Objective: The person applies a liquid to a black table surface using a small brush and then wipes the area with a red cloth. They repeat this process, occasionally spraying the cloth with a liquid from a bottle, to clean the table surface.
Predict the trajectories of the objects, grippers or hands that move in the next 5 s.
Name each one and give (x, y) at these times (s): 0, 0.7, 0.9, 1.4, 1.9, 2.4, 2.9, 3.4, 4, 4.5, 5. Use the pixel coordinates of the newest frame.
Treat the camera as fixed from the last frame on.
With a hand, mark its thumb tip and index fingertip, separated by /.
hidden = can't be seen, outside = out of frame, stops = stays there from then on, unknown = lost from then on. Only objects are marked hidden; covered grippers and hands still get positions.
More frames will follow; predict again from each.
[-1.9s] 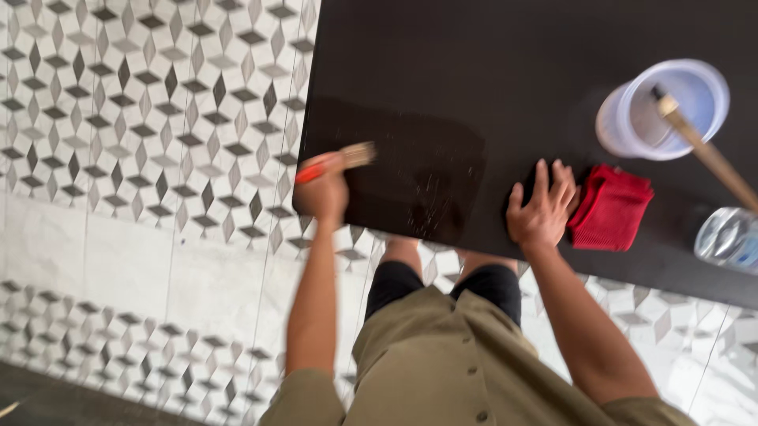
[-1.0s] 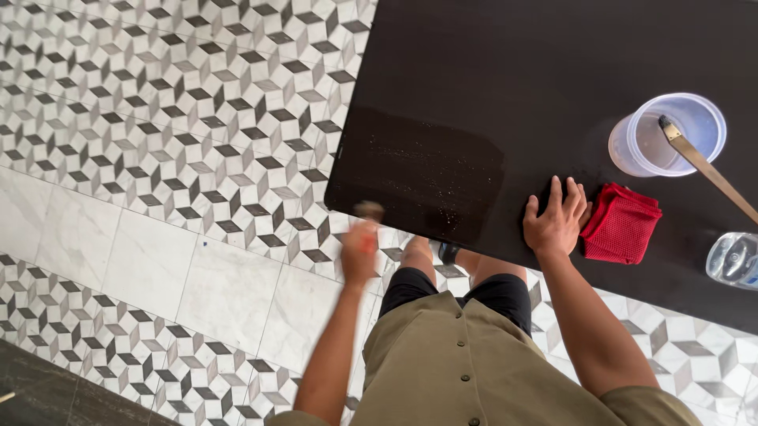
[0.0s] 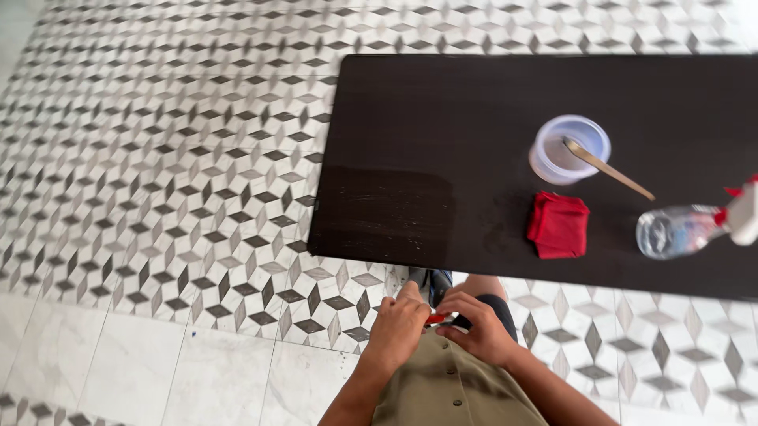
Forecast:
small paintbrush with red-tipped handle: (426, 317) (573, 165) (570, 144) (557, 148) stops
red cloth: (558, 225) (558, 225) (558, 225) (551, 204) (496, 211) (392, 271) (368, 286) (364, 261) (367, 235) (371, 241) (358, 222)
left hand: (422, 323)/(423, 318) (425, 301)/(420, 279) (428, 299)/(427, 282) (418, 303)/(416, 281) (415, 304)/(409, 284) (396, 290)/(361, 256) (394, 316)/(395, 290) (403, 278)/(401, 268) (351, 262)/(342, 253) (363, 277)/(353, 266) (337, 231)/(323, 219)
right hand: (440, 331)/(439, 311) (603, 195)/(599, 199) (594, 180)/(591, 183) (537, 233)/(567, 208) (521, 226)/(521, 215) (442, 267)/(423, 266) (422, 242)/(398, 248) (406, 271)/(396, 249) (430, 242)/(431, 213) (425, 265)/(423, 248) (394, 246)/(398, 230)

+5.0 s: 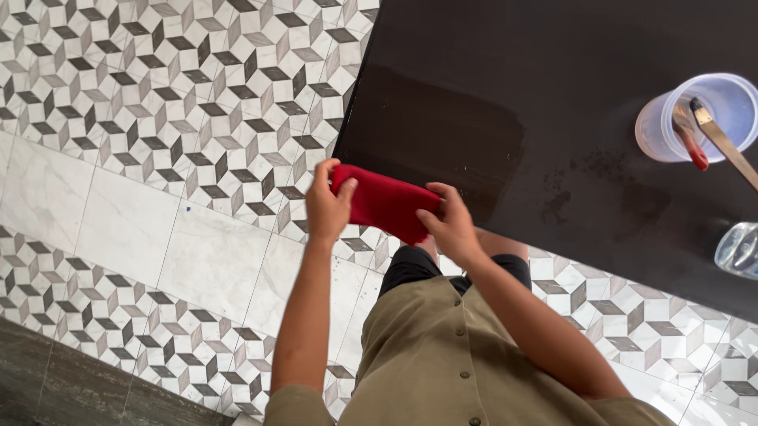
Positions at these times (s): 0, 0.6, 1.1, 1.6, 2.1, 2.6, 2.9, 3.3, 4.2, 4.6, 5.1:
red cloth: (386, 204) (363, 167) (447, 199) (465, 163) (442, 125) (371, 123) (366, 167) (427, 197) (451, 186) (442, 198) (440, 182)
left hand: (352, 178)/(336, 159) (394, 165)/(365, 129) (484, 205)/(451, 161) (502, 163)/(467, 121) (475, 121)/(439, 79) (402, 115)/(365, 77) (395, 158)/(356, 124) (460, 194)/(424, 158) (496, 196)/(482, 154) (483, 211)/(471, 176) (478, 193)/(467, 155)
right hand: (421, 209)/(428, 186) (568, 176)/(586, 155) (562, 191)/(594, 167) (556, 193)/(586, 170) (565, 195)/(587, 172) (568, 194)/(590, 171) (567, 193)/(589, 171) (563, 189)/(585, 167) (559, 189)/(579, 167) (557, 190)/(577, 169) (555, 192)/(575, 172)

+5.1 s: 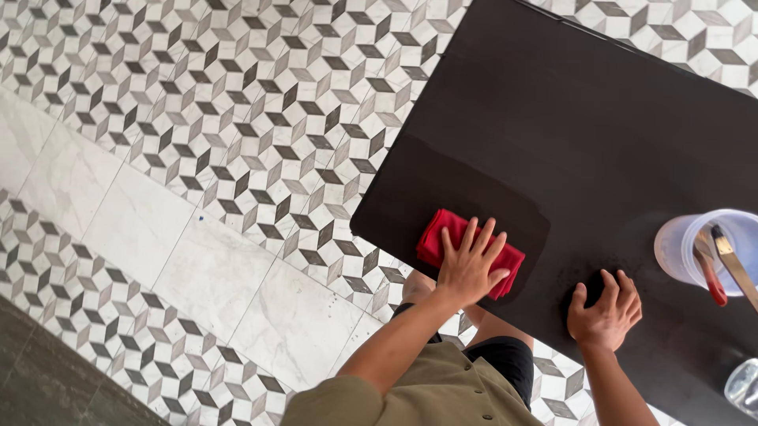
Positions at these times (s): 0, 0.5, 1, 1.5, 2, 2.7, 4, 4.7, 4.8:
red cloth: (470, 253) (473, 235) (457, 255) (456, 260) (466, 255) (469, 260) (463, 269) (460, 268) (464, 262)
left hand: (506, 273)/(502, 234) (519, 253)/(508, 210) (495, 277)/(486, 235) (495, 291)/(488, 246) (509, 287)/(499, 242) (510, 296)/(504, 252) (503, 295)/(496, 262) (503, 300)/(501, 261) (509, 293)/(506, 253)

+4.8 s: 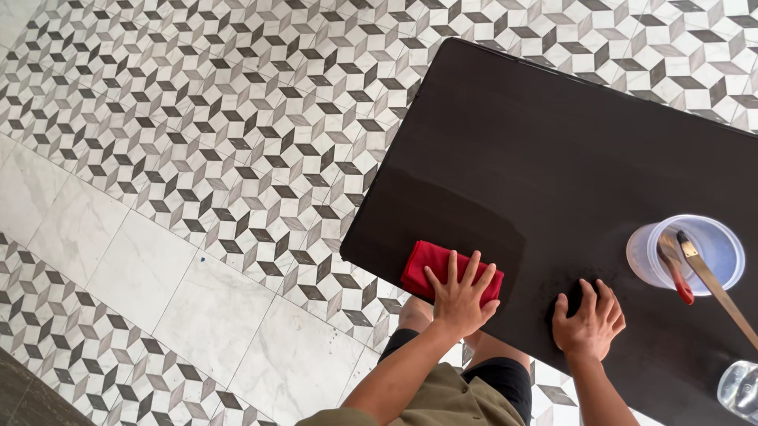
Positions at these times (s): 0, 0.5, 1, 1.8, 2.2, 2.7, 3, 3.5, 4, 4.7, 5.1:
red cloth: (452, 277) (449, 275) (443, 280) (452, 270) (444, 276) (451, 277) (447, 231) (422, 213) (391, 193) (444, 291) (481, 259)
left hand: (496, 307)/(492, 267) (493, 302)/(488, 264) (487, 307)/(486, 273) (498, 301)/(496, 265) (489, 306)/(488, 269) (495, 309)/(495, 274) (488, 259)/(485, 223) (464, 234)/(459, 200) (430, 218)/(425, 184) (486, 324)/(485, 289) (524, 285)/(527, 254)

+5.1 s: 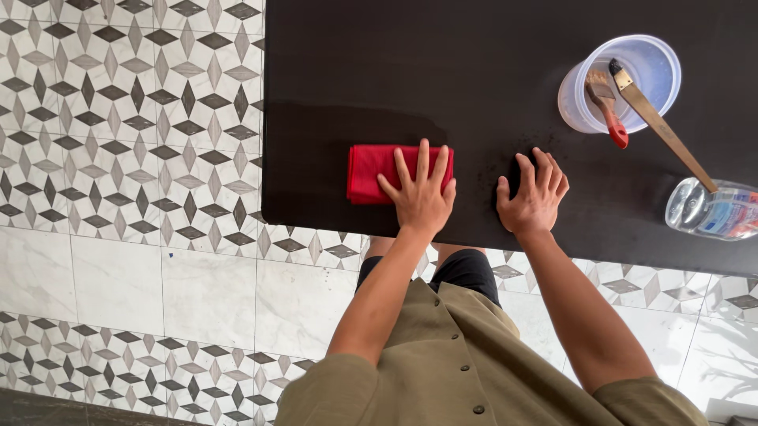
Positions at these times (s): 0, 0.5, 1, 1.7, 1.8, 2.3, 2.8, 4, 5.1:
red cloth: (400, 174) (330, 142) (271, 173) (347, 228) (362, 228) (379, 225) (361, 158) (274, 180) (369, 138)
left hand: (452, 183)/(444, 148) (381, 146)/(367, 111) (310, 179)/(292, 149) (398, 236)/(382, 205) (415, 241)/(399, 208) (431, 233)/(419, 197) (411, 177)/(403, 135) (319, 192)/(304, 159) (418, 153)/(410, 114)
right hand: (503, 181)/(519, 155) (504, 183)/(519, 158) (504, 186)/(518, 160) (490, 189)/(506, 162) (489, 189)/(505, 162) (488, 184)/(505, 158) (484, 186)/(499, 159) (494, 182)/(507, 157) (497, 182)/(506, 158)

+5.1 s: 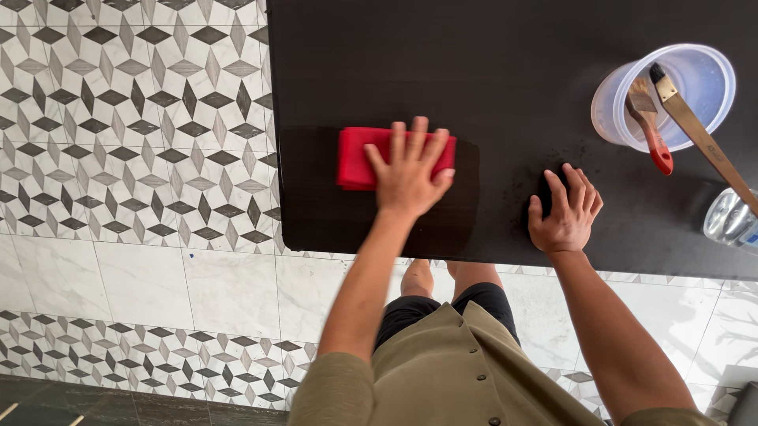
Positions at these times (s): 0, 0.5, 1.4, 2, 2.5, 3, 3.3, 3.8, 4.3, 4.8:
red cloth: (396, 159) (302, 187) (364, 251) (468, 265) (521, 259) (524, 252) (518, 252) (530, 264) (515, 251) (415, 208)
left hand: (449, 172)/(439, 131) (345, 190)/(326, 156) (388, 271)/(399, 229) (467, 274)/(460, 261) (518, 272)/(485, 242) (533, 272)/(495, 240) (514, 264)/(499, 256) (546, 287)/(512, 252) (494, 258)/(489, 232) (410, 210)/(383, 198)
right hand: (535, 198)/(547, 173) (535, 202)/(546, 176) (525, 221)/(538, 183) (532, 266)/(513, 226) (542, 265)/(538, 246) (562, 274)/(528, 216) (552, 265)/(526, 237) (539, 254)/(522, 236) (532, 256)/(507, 214) (513, 172)/(515, 138)

